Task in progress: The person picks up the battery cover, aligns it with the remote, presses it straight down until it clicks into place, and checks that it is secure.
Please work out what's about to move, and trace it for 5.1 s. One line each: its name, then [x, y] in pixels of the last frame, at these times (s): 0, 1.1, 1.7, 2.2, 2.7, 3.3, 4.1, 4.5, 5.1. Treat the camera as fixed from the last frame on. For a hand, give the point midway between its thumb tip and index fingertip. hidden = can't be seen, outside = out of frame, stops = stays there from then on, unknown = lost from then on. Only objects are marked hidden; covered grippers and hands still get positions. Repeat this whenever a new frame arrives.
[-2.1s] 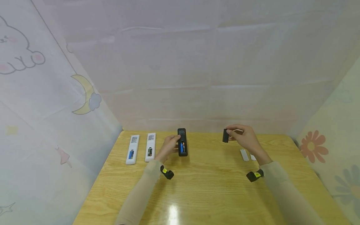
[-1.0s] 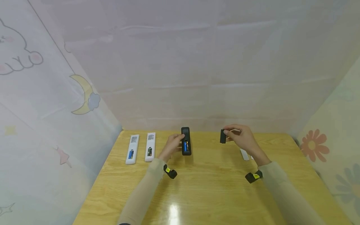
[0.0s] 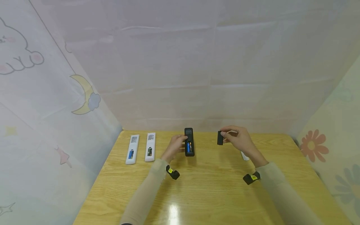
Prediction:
black remote control: [190, 142] [191, 142] [190, 142] [191, 143] [193, 142] [194, 143] [196, 143] stops
black battery cover: [220, 137] [218, 137] [217, 137] [216, 137] [214, 137] [213, 138] [210, 139] [209, 140] [206, 141]
left hand: [191, 137] [192, 137] [192, 137] [192, 137] [194, 137] [196, 137] [198, 138] stops
right hand: [225, 133] [223, 132] [222, 132] [221, 131] [219, 131] [217, 132] [214, 134] [213, 135] [210, 136]

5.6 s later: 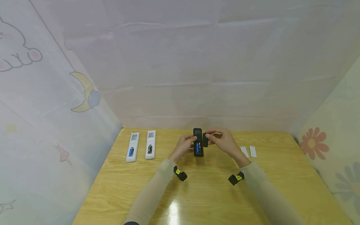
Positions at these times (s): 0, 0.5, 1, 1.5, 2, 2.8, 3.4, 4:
black battery cover: [205, 140] [203, 141] [202, 142] [202, 142] [203, 144] [200, 146] stops
right hand: [209, 135] [208, 135] [207, 136] [207, 138] [207, 138] [205, 140] stops

